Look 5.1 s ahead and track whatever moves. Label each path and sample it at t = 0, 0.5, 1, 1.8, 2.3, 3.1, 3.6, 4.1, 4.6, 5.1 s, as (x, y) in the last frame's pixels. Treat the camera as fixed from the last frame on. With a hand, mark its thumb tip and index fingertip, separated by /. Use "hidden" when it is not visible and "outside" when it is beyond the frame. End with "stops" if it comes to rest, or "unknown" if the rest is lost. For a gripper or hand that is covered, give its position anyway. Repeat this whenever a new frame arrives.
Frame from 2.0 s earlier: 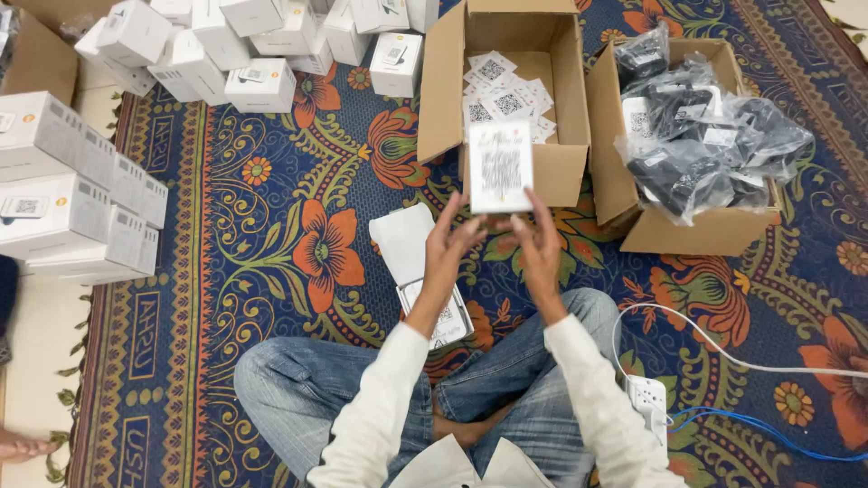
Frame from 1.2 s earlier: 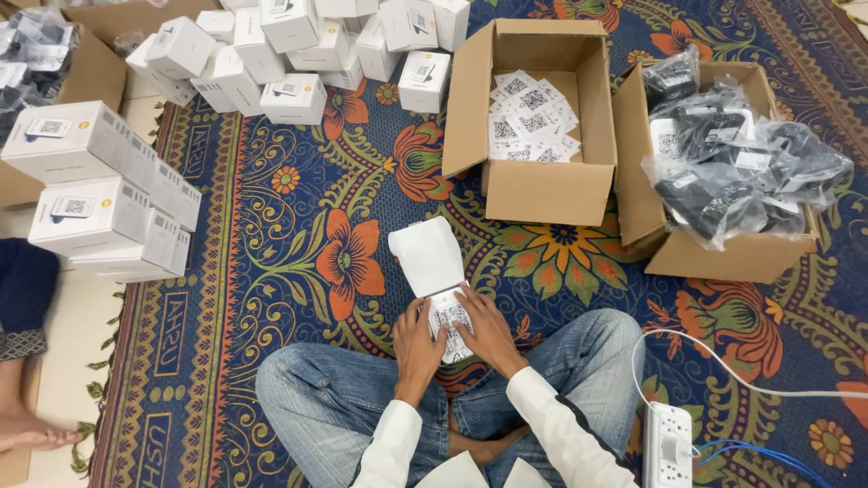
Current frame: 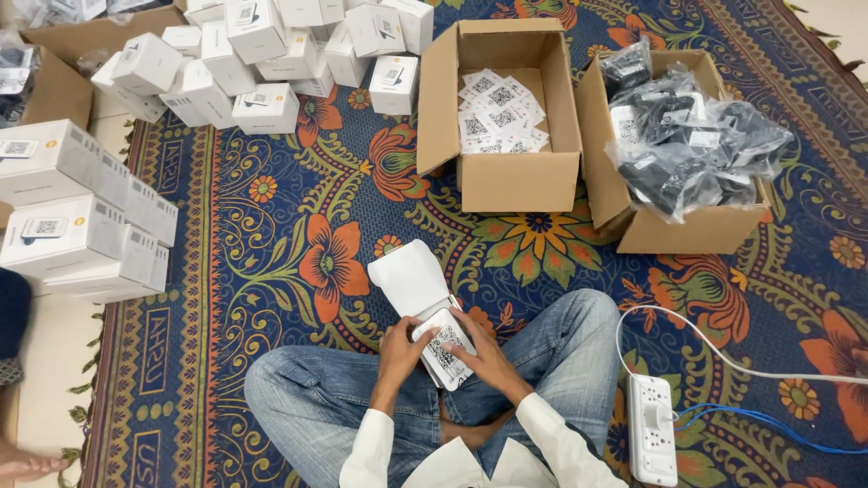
plastic-wrapped QR payment device: (446, 348) (445, 336) (488, 306) (702, 98) (691, 85) stops
white product box: (437, 339) (432, 338) (443, 300) (443, 300) (443, 300) (442, 322) (445, 326) (444, 322) stops
left hand: (437, 331)/(421, 326) (411, 318)/(415, 312) (487, 308)/(482, 295) (687, 110)/(695, 73) (560, 202)/(565, 191) (425, 322)/(398, 289) (421, 294)/(397, 271) (417, 295)/(411, 284) (423, 326)/(403, 291) (425, 332)/(409, 298)
right hand: (447, 342)/(452, 310) (440, 370)/(450, 316) (480, 348)/(497, 294) (723, 106)/(727, 101) (609, 198)/(594, 187) (460, 318)/(464, 287) (451, 281)/(463, 258) (458, 288)/(461, 263) (463, 315)/(456, 280) (468, 323)/(463, 282)

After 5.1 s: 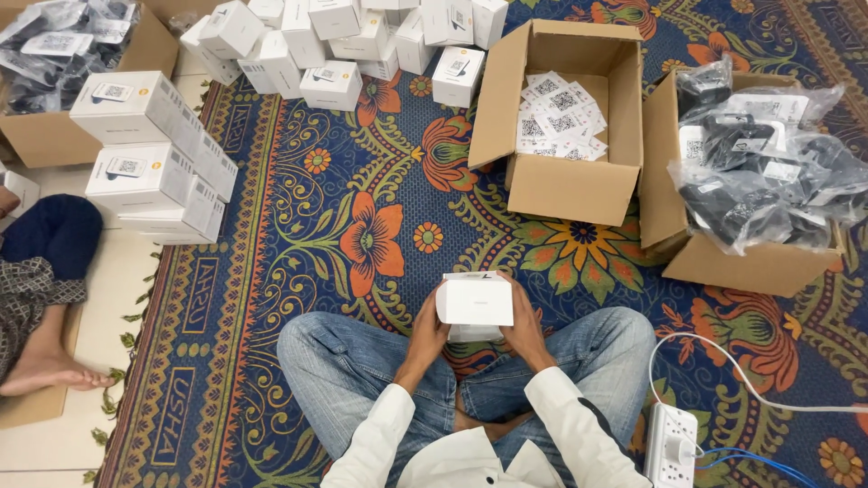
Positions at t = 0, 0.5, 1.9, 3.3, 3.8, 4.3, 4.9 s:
white product box: (475, 305) (475, 310) (472, 304) (470, 302) (470, 305) (470, 305) (472, 337)
left hand: (454, 315)/(444, 279) (427, 310)/(424, 287) (449, 318)/(446, 311) (453, 291)/(439, 276) (453, 315)/(435, 290) (452, 312)/(434, 285) (466, 366)/(441, 316)
right hand: (497, 313)/(499, 272) (508, 318)/(515, 286) (499, 319)/(503, 307) (491, 290)/(494, 274) (487, 318)/(500, 291) (489, 315)/(500, 288) (489, 371)/(503, 324)

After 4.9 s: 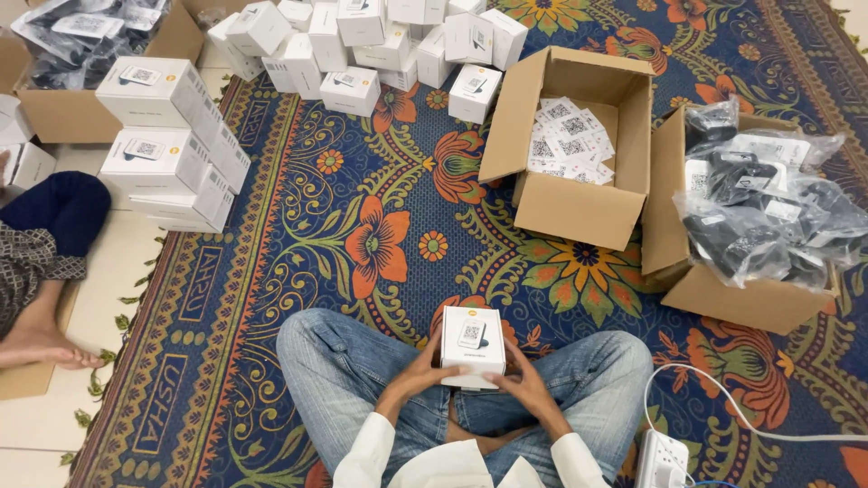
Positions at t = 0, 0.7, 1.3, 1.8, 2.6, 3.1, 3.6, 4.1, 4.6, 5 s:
white product box: (472, 346) (391, 144) hidden hidden hidden hidden hidden hidden hidden hidden
white product box: (153, 161) (153, 161) (153, 161) (153, 161) (153, 161) (153, 161) (174, 154) (246, 221) (283, 236) (302, 245)
white product box: (176, 202) (176, 202) (176, 202) (176, 202) (176, 202) (199, 170) (212, 199) (278, 259) (306, 266) (315, 272)
white product box: (191, 222) (191, 222) (191, 222) (191, 222) (191, 222) (212, 192) (227, 215) (286, 271) (313, 281) (337, 293)
left hand: (463, 373)/(441, 322) (371, 157)/(362, 144) (390, 201)/(399, 196) (455, 316)/(452, 303) (163, 221)/(162, 212) (141, 165)/(156, 174) (156, 204)/(185, 216) (219, 271)/(247, 273) (263, 291)/(284, 296) (292, 310)/(265, 296)
right hand: (485, 381)/(503, 335) (421, 138)/(420, 127) (395, 220)/(390, 211) (452, 328)/(444, 322) (293, 224)/(289, 219) (224, 161)/(240, 159) (236, 160)/(240, 176) (317, 228)/(318, 239) (355, 252)/(346, 257) (454, 330)/(434, 332)

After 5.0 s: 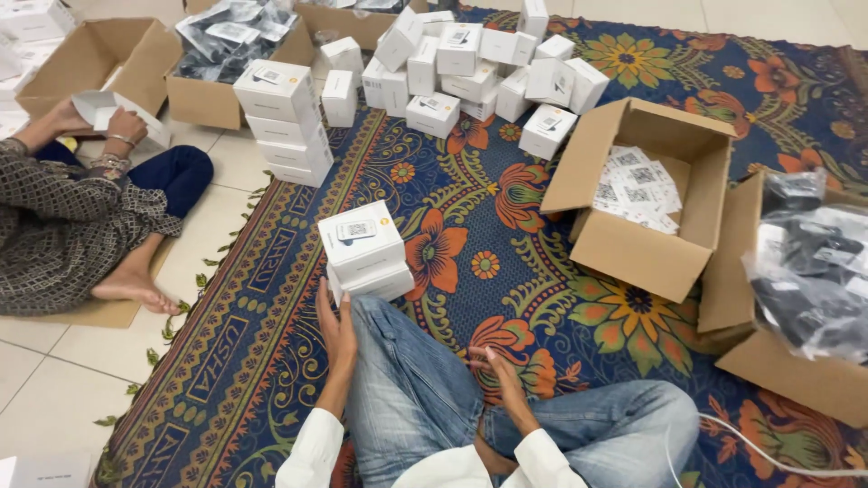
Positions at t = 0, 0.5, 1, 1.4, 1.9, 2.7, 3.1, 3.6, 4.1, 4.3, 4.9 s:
white product box: (361, 240) (361, 240) (361, 240) (366, 238) (373, 239) (523, 344) (530, 349) (532, 346) (531, 349) (525, 336) (525, 337)
left hand: (345, 296)/(324, 280) (382, 307)/(340, 280) (366, 269)/(328, 239) (369, 254)/(347, 200) (378, 267)/(360, 203) (508, 364)/(498, 343) (512, 360)/(498, 336) (503, 349)/(502, 339) (483, 330)/(501, 343) (480, 296)/(489, 270) (525, 374)/(520, 325)
right hand: (493, 351)/(472, 350) (531, 384)/(510, 383) (535, 382)/(510, 380) (528, 371)/(503, 372) (522, 378)/(499, 381) (541, 355)/(560, 332) (559, 355)/(562, 348) (559, 372)/(551, 401) (582, 372)/(572, 363) (569, 340)/(576, 315) (522, 388)/(530, 346)

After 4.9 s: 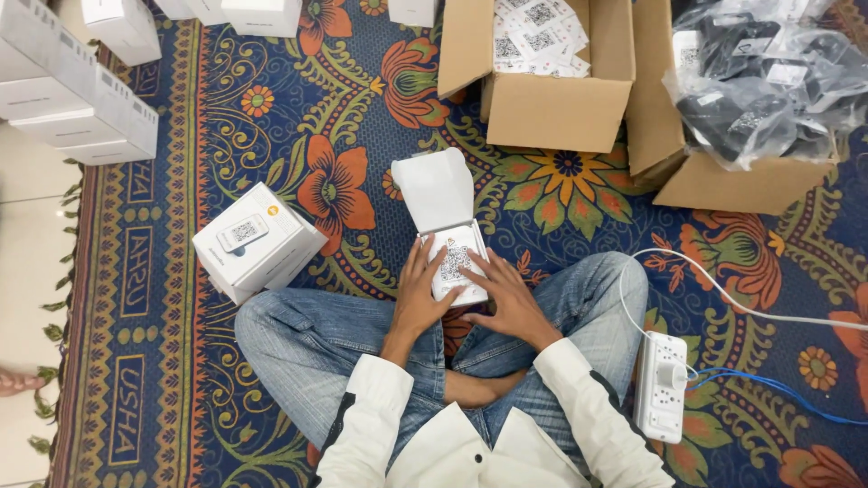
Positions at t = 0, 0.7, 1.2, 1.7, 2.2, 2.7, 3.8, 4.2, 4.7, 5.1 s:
white product box: (454, 262) (497, 255) (459, 258) (452, 274) (451, 272) (466, 264) (466, 264) (466, 264) (460, 276) (462, 263)
white QR code card: (456, 264) (573, 57) (526, 34) stops
plastic-wrapped QR payment device: hidden (500, 260) (457, 264) (454, 281) (452, 285) (465, 307) (787, 55) stops
left hand: (466, 297)/(445, 248) (555, 160)/(553, 101) (442, 270)/(434, 244) (442, 267)/(430, 250) (443, 272)/(432, 247) (466, 285)/(452, 276) (767, 164)/(781, 107) (446, 231)/(448, 212) (426, 251)/(406, 219) (439, 262)/(419, 227)
right hand: (467, 312)/(461, 268) (627, 103)/(624, 66) (459, 274)/(457, 241) (468, 268)/(466, 246) (453, 250)/(456, 235) (494, 279)/(486, 261) (786, 94)/(833, 64) (538, 214)/(532, 200) (478, 244)/(484, 213) (483, 249)/(495, 218)

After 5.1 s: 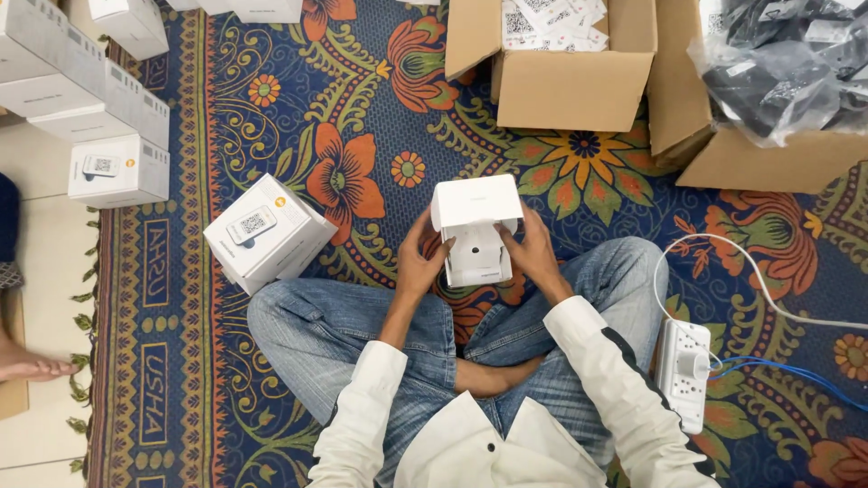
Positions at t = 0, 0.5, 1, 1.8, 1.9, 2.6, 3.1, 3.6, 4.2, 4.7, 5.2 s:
left hand: (453, 241)/(432, 206) (450, 258)/(439, 226) (453, 258)/(443, 223) (434, 219)/(439, 221) (434, 222)/(433, 214) (463, 250)/(441, 227) (464, 261)/(442, 239) (456, 273)/(443, 263) (456, 275)/(440, 258) (455, 241)/(444, 219) (462, 236)/(445, 212)
right hand: (499, 226)/(511, 195) (497, 241)/(501, 201) (493, 243)/(501, 204) (525, 209)/(511, 198) (525, 209)/(512, 197) (499, 245)/(514, 208) (495, 259)/(507, 225) (503, 264)/(512, 248) (500, 266)/(511, 246) (508, 237)/(506, 213) (508, 240)/(517, 207)

